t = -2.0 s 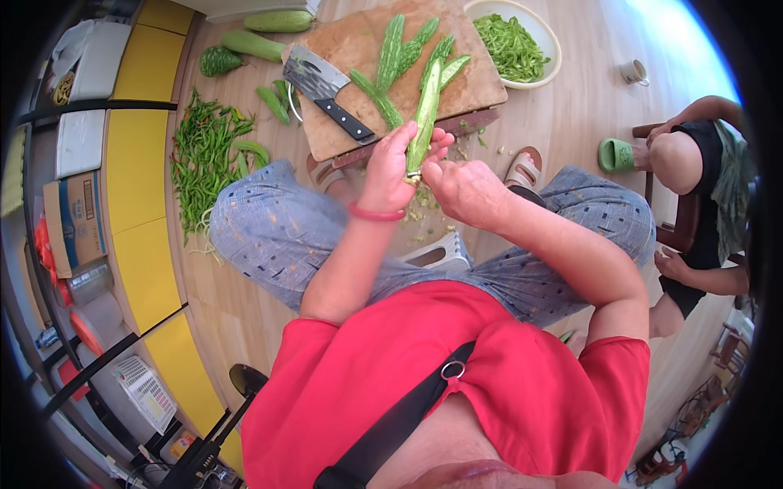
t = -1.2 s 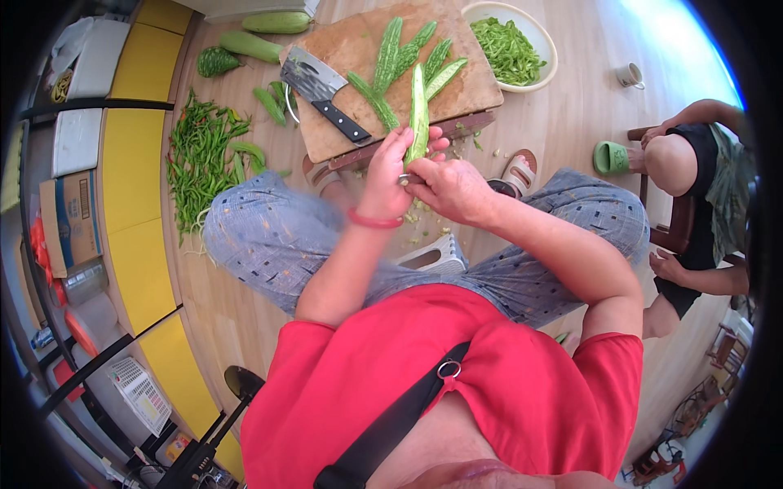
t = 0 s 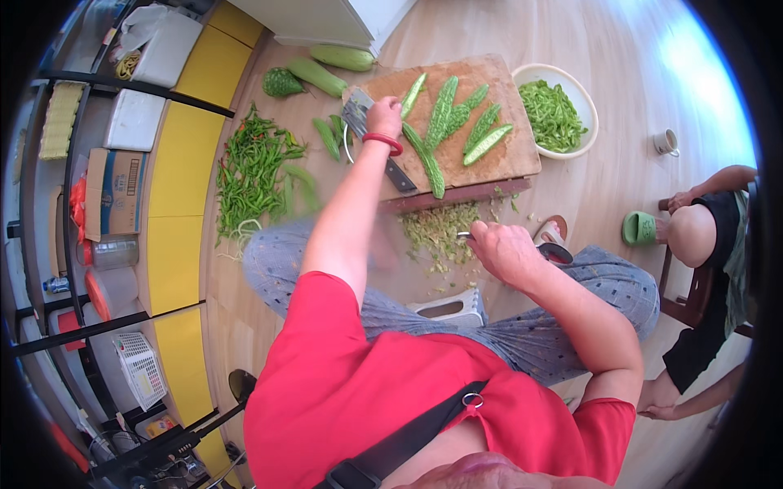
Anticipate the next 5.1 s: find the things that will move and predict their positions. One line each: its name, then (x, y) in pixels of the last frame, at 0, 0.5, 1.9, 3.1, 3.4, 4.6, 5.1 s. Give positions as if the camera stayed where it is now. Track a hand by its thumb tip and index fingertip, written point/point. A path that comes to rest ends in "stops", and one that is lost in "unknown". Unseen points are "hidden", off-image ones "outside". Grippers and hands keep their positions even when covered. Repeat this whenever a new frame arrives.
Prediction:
metal spoon: (516, 244) (517, 240) (510, 221) (498, 248) (501, 231) (508, 228) (507, 242)
long curved bitter gourd half: (427, 159) (432, 166) (392, 274) (403, 259) (409, 246) (425, 246) (435, 233)
left hand: (398, 103)/(396, 100) (438, 159)/(414, 131) (444, 199)/(464, 210) (450, 196)/(475, 201) (447, 187)/(469, 187) (445, 192)/(465, 188) (449, 193)/(475, 197)
right hand: (476, 243)/(485, 240) (473, 240)/(484, 236) (468, 214)/(483, 209) (468, 244)/(469, 241) (463, 219)/(466, 222) (474, 219)/(484, 214) (467, 238)/(469, 233)

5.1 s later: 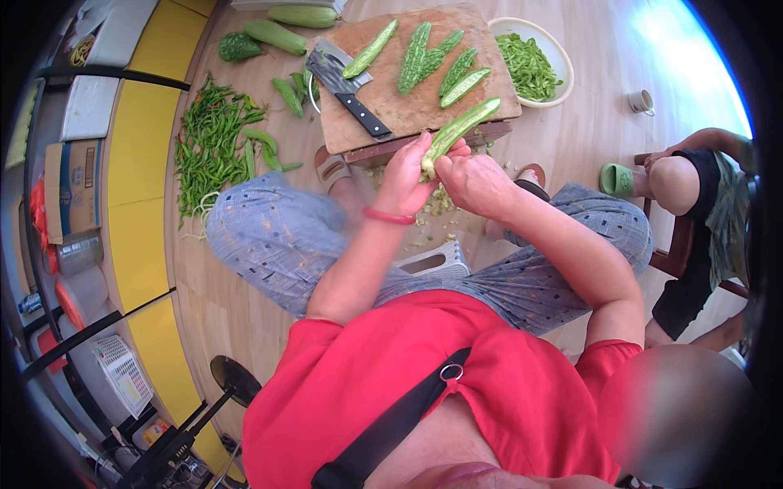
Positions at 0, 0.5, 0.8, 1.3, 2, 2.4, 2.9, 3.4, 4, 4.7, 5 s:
metal spoon: (492, 181) (493, 157) (482, 170) (492, 182) (488, 182) (488, 175) (492, 185) (492, 184) (506, 190) (516, 174) (515, 176)
long curved bitter gourd half: (454, 130) (445, 122) (450, 129) (453, 132) (455, 132) (448, 121) (456, 133) (457, 123) (396, 100) (364, 54) (377, 50)
left hand: (427, 133)/(455, 136) (419, 127)/(443, 122) (420, 133)/(444, 129) (426, 132)/(456, 140) (426, 130)/(454, 137) (420, 123)/(454, 128) (425, 132)/(458, 139) (429, 128)/(454, 129) (388, 115)/(392, 113) (345, 61)/(341, 57) (358, 60)/(354, 49)
right hand: (449, 179)/(450, 174) (459, 151)/(464, 147) (449, 165)/(454, 162) (452, 181)/(452, 176) (447, 180)/(447, 175) (453, 172)/(453, 168) (447, 186)/(446, 181) (450, 179)/(450, 175) (460, 195)/(461, 194) (454, 185)/(459, 181) (450, 186)/(456, 183)

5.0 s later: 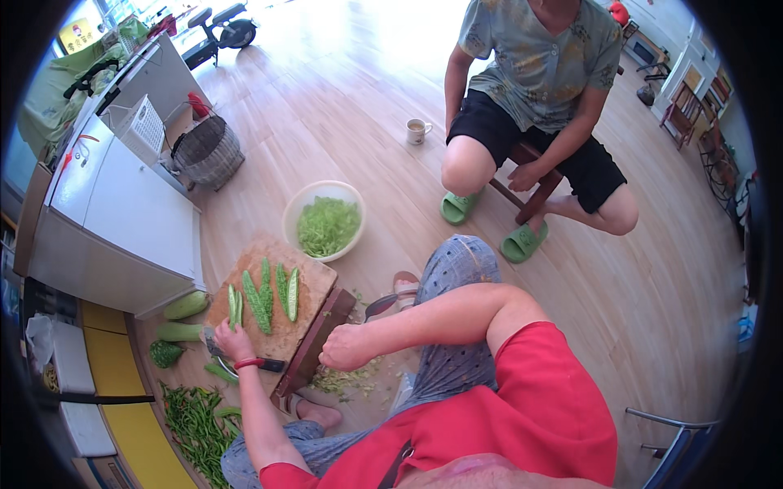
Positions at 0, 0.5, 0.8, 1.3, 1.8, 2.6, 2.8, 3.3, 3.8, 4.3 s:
metal spoon: (367, 315) (367, 317) (379, 323) (377, 317) (349, 305) (346, 312) (350, 325) (348, 322) (356, 330) (362, 338)
short bitter gourd half: (294, 295) (294, 295) (294, 295) (295, 300) (307, 345) (302, 368) (302, 370) (299, 365) (303, 368) (311, 369)
left hand: (236, 326)/(228, 321) (283, 320)/(278, 313) (291, 316)/(280, 311) (300, 311)/(295, 310) (316, 346)/(315, 332) (301, 354)/(305, 336) (301, 356)/(305, 338) (293, 351)/(307, 341) (299, 353)/(307, 339) (308, 352)/(320, 340)
right hand: (336, 364)/(341, 356) (341, 365)/(344, 358) (352, 361)/(356, 357) (348, 343)/(352, 341) (308, 304)/(315, 303) (321, 327)/(323, 322) (325, 346)/(329, 338) (323, 337)/(325, 332) (328, 359)/(331, 347) (338, 361)/(338, 355)

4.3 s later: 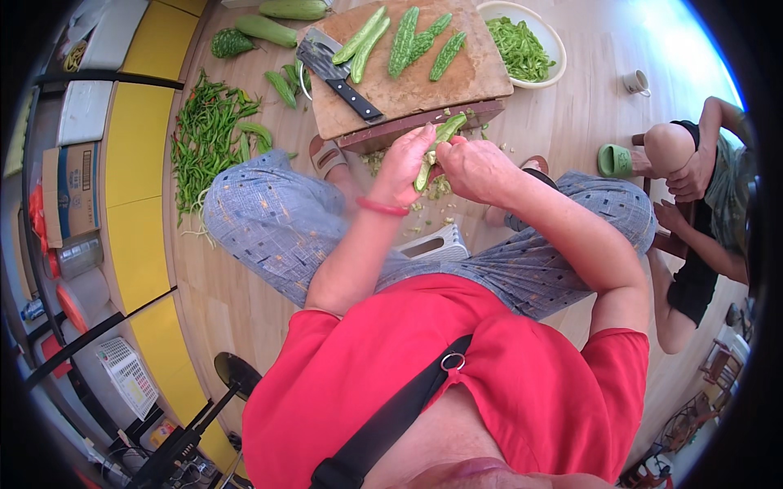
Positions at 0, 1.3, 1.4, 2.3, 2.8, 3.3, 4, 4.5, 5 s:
metal spoon: (495, 169) (468, 170) (471, 168) (473, 157) (484, 156) (512, 156) (490, 165) (487, 169) (500, 174)
short bitter gourd half: (433, 149) (441, 132) (448, 128) (448, 114) (450, 108) (444, 122) (439, 120) (436, 124) (411, 102)
left hand: (431, 128)/(453, 129) (413, 112)/(433, 113) (417, 112)/(436, 117) (415, 111)/(438, 110) (417, 110)/(442, 111) (434, 120)/(452, 117) (429, 117)/(455, 120) (426, 114)/(451, 122) (406, 102)/(415, 107)
right hand: (449, 164)/(454, 160) (432, 144)/(442, 150) (434, 141)/(443, 146) (435, 129)/(444, 133) (443, 136)/(449, 138) (468, 145)/(465, 137) (453, 162)/(455, 159) (451, 174)/(451, 168) (453, 183)/(455, 180)

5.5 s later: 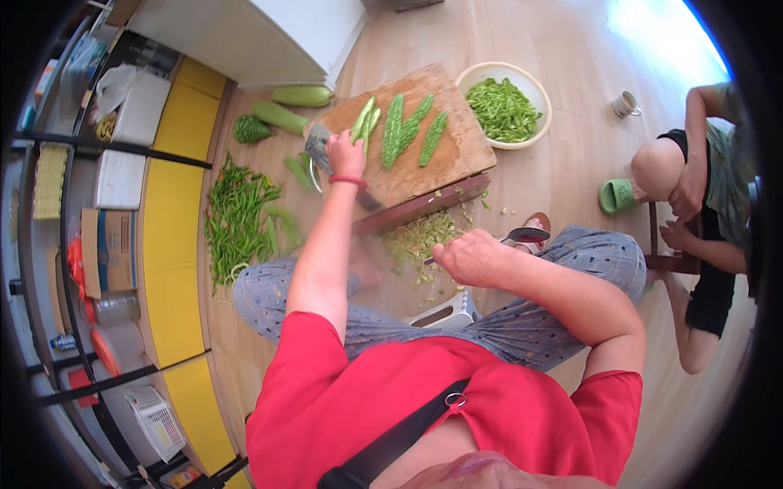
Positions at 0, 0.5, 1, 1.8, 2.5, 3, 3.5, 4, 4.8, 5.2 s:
metal spoon: (497, 243) (488, 243) (484, 241) (489, 243) (489, 250) (490, 250) (497, 252) (518, 172) (506, 227) (507, 230)
short bitter gourd half: (433, 138) (433, 132) (446, 181) (445, 228) (448, 230) (450, 232) (456, 236) (412, 112) (435, 224) (442, 230)
left hand: (360, 142)/(349, 131) (432, 144)/(421, 123) (432, 172)/(441, 177) (432, 218)/(444, 221) (434, 222)/(446, 225) (438, 224)/(449, 226) (445, 227)/(455, 228) (404, 101)/(420, 105) (420, 214)/(433, 217) (425, 220)/(438, 226)
right hand: (449, 262)/(451, 258) (440, 271)/(445, 265) (439, 278)/(440, 272) (447, 282)/(450, 276) (448, 286)/(452, 282) (450, 286)/(454, 281) (454, 290)/(459, 285) (470, 162)/(479, 164) (453, 251)/(461, 248) (457, 257)/(463, 254)

